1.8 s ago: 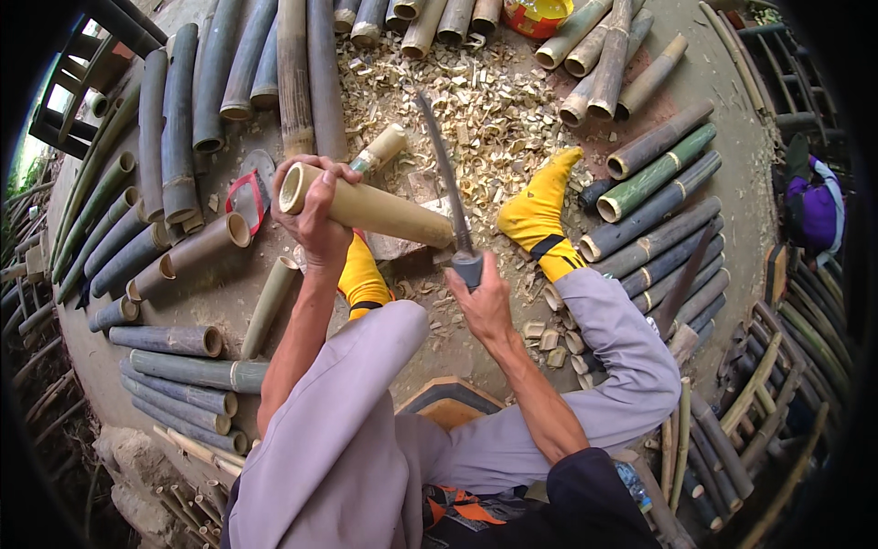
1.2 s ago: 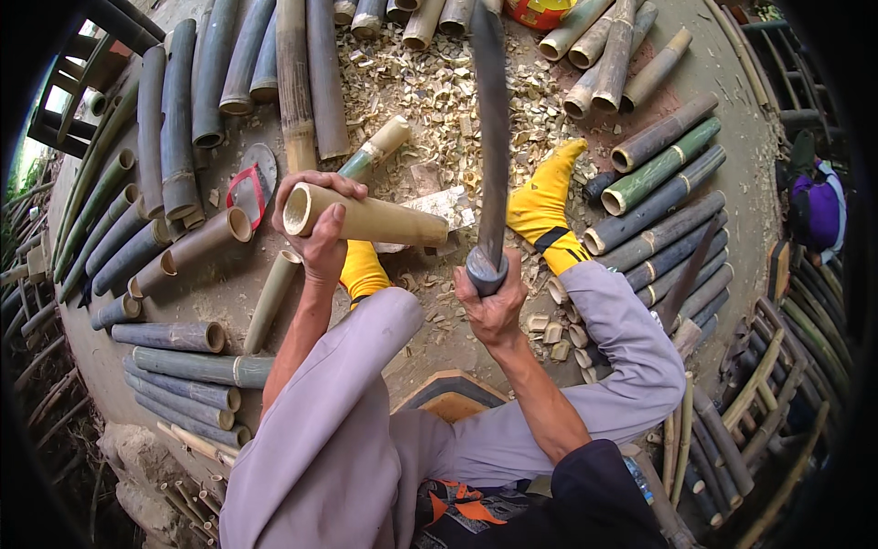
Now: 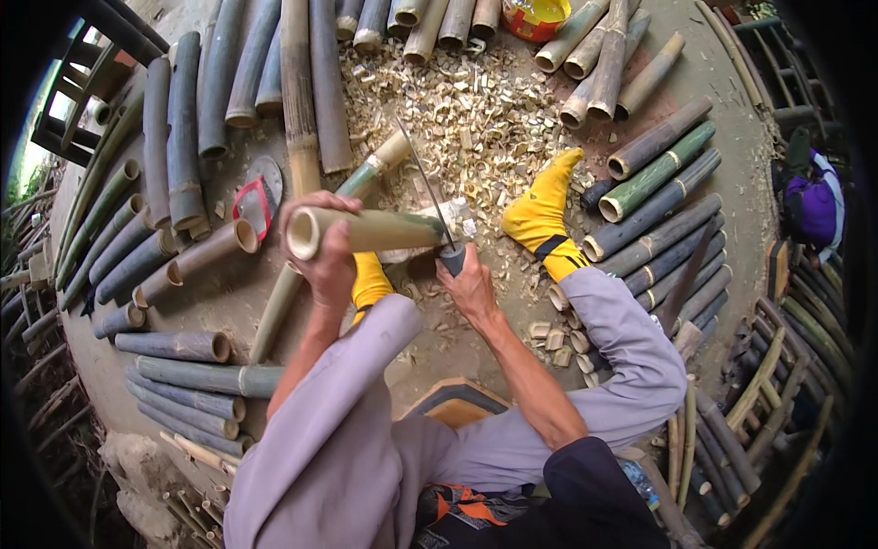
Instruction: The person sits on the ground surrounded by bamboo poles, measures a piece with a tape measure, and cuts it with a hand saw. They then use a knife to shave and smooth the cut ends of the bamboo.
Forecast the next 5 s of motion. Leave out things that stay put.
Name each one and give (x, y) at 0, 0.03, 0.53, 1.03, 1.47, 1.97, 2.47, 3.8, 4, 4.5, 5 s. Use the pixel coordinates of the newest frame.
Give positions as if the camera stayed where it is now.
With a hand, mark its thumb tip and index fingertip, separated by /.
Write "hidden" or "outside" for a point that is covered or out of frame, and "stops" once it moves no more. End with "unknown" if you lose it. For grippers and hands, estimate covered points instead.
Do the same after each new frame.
machete knife with gray handle: (434, 203) (435, 208) (442, 202) (438, 194) (445, 205) (447, 201) (452, 194) (443, 202) (467, 169) (483, 171) (459, 233)
short green and tan bamboo tube: (368, 231) (370, 237) (357, 242) (360, 252) (349, 236) (358, 232) (359, 236) (366, 243) (358, 247) (361, 250) (374, 250)
left hand: (343, 226)/(327, 206) (348, 230)/(331, 209) (331, 259)/(313, 224) (350, 261)/(338, 225) (294, 216)/(286, 191) (324, 222)/(302, 204) (331, 247)/(310, 212) (329, 269)/(316, 226) (325, 277)/(313, 233) (326, 283)/(309, 241) (343, 285)/(330, 248)

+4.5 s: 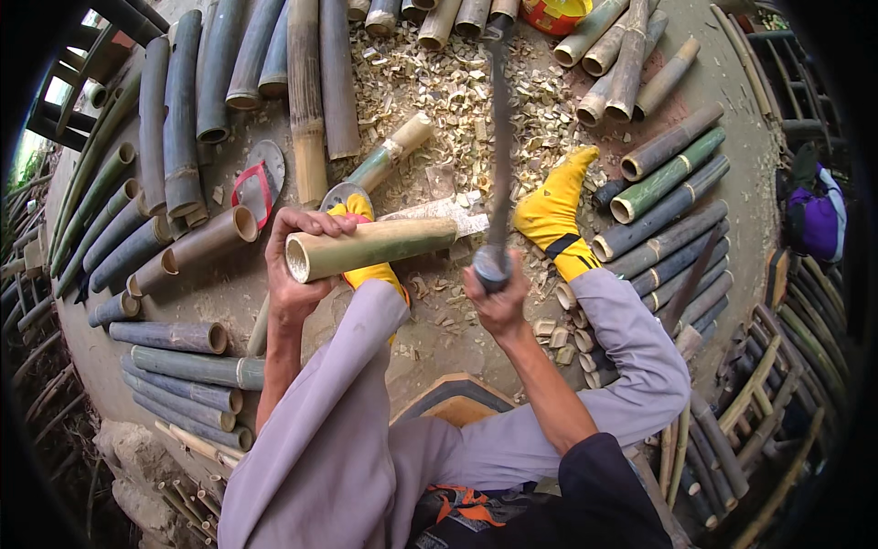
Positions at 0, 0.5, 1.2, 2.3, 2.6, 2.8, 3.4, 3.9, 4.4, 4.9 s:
machete knife with gray handle: (501, 165) (471, 227) (473, 172) (463, 199) (458, 197) (460, 196) (464, 187) (474, 233) (460, 190) (457, 193)
short green and tan bamboo tube: (373, 244) (389, 245) (386, 251) (402, 260) (374, 256) (364, 204) (365, 192) (393, 214) (392, 213) (391, 225)
left hand: (335, 279)/(317, 234) (354, 283)/(341, 242) (360, 280)/(346, 258) (339, 304)/(356, 298) (305, 312)/(320, 275) (352, 273)/(348, 193) (389, 195)/(353, 141) (381, 198)/(351, 164) (377, 202)/(345, 165) (380, 238)/(356, 191)

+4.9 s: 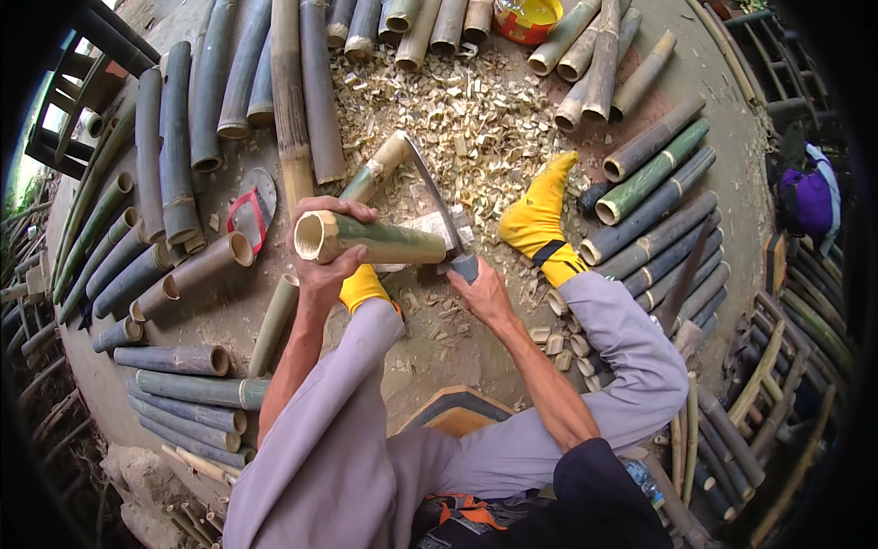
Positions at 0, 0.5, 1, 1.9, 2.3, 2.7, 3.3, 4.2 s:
short green and tan bamboo tube: (372, 242) (350, 232) (349, 245) (353, 245) (352, 248) (355, 248) (352, 245) (362, 258)
left hand: (363, 255)/(337, 212) (327, 222)/(306, 183) (328, 252)/(306, 208) (317, 284)/(301, 223) (316, 283)/(307, 229) (319, 292)/(307, 242) (318, 259)/(298, 215) (327, 290)/(301, 242)
right hand: (447, 272)/(462, 269) (451, 274)/(466, 264) (443, 266)/(457, 261) (449, 270)/(466, 257) (447, 260)/(461, 252) (446, 267)/(460, 262) (445, 269)/(462, 261) (445, 260)/(464, 252)

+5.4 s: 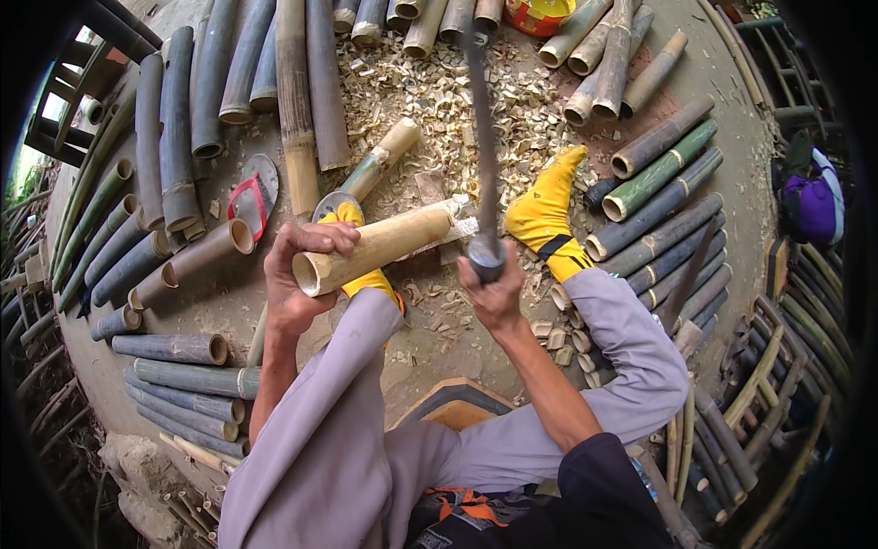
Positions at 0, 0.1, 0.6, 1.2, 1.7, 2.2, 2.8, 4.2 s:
machete knife with gray handle: (486, 158) (440, 191) (443, 192) (461, 162) (467, 184) (618, 194) (648, 190) (645, 214)
short green and tan bamboo tube: (375, 246) (381, 250) (385, 254) (375, 262) (379, 265) (357, 239) (266, 268) (230, 298)
pale wooden plank: (427, 231) (427, 231) (427, 231) (427, 231) (427, 231) (427, 231) (427, 231) (379, 253)
small brown wood block: (431, 189) (431, 189) (431, 189) (431, 189) (431, 189) (431, 189) (431, 189) (441, 247)
left hand: (349, 293)/(330, 251) (364, 296)/(344, 259) (359, 293)/(345, 272) (344, 312)/(329, 298) (346, 310)/(336, 298) (310, 276)/(296, 248) (310, 393)/(319, 368) (370, 270)/(368, 242)
right hand: (453, 259)/(472, 244) (449, 261)/(465, 252) (450, 262)/(466, 253) (454, 260)/(472, 250) (455, 260)/(472, 250) (592, 212)/(603, 215) (648, 210)/(669, 204) (461, 265)/(466, 236)

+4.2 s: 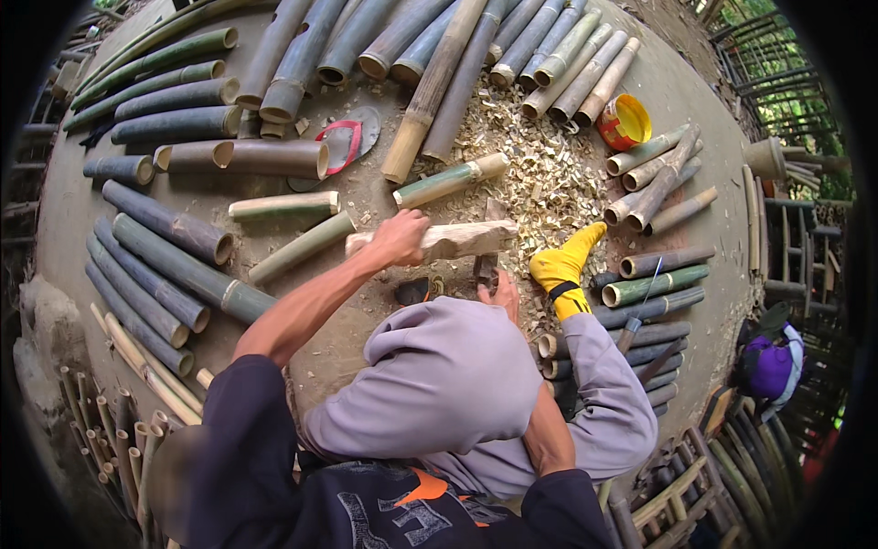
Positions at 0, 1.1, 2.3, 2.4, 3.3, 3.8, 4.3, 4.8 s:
pale wooden plank: (434, 242) (232, 254) (239, 256) (241, 254) stops
small brown wood block: (488, 261) (498, 236) (479, 235) stops
long tan-brown bamboo pole: (434, 85) (434, 85) (475, 152) (475, 150) (463, 155) (469, 161) (466, 159) (475, 163)
gray-green bamboo pole with holes: (189, 272) (189, 272) (189, 272) (189, 272) (195, 272) (173, 260) (187, 289) (190, 282)
left hand: (411, 253)/(421, 230) (375, 185)/(362, 158) (244, 199)/(225, 183) (232, 202)/(210, 191) (200, 261)/(202, 270) (189, 251)/(185, 260) (198, 270)/(174, 284) (285, 141)/(280, 161)
right hand: (483, 287)/(496, 266) (500, 274)/(508, 244) (462, 274)/(485, 258) (463, 275)/(486, 259) (457, 281)/(477, 265) (465, 273)/(473, 263) (462, 275)/(485, 257) (462, 263)/(474, 247)

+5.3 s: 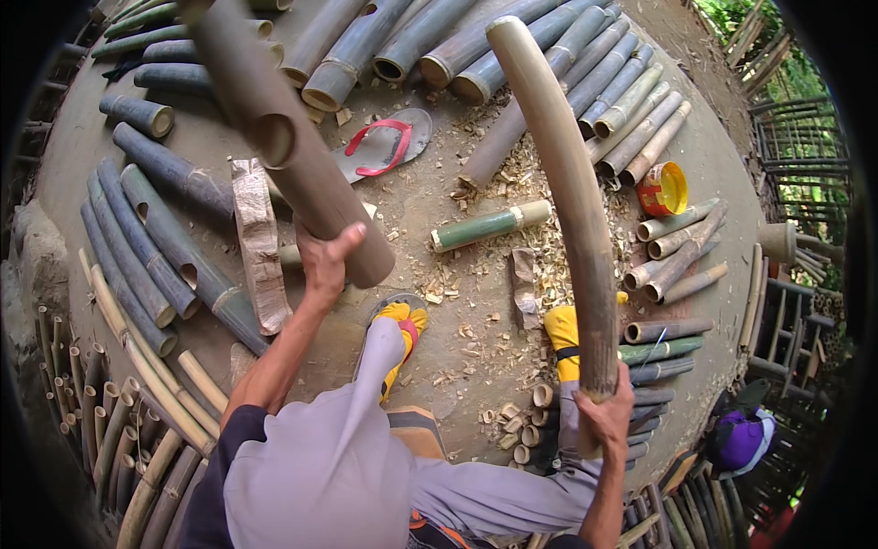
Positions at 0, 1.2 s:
long tan-brown bamboo pole: (582, 220) (594, 434)
brown notched bamboo tube: (285, 143) (535, 263)
left hand: (362, 226)/(333, 194) (467, 346)/(462, 298)
right hand: (577, 394)/(608, 360) outside/(633, 532)

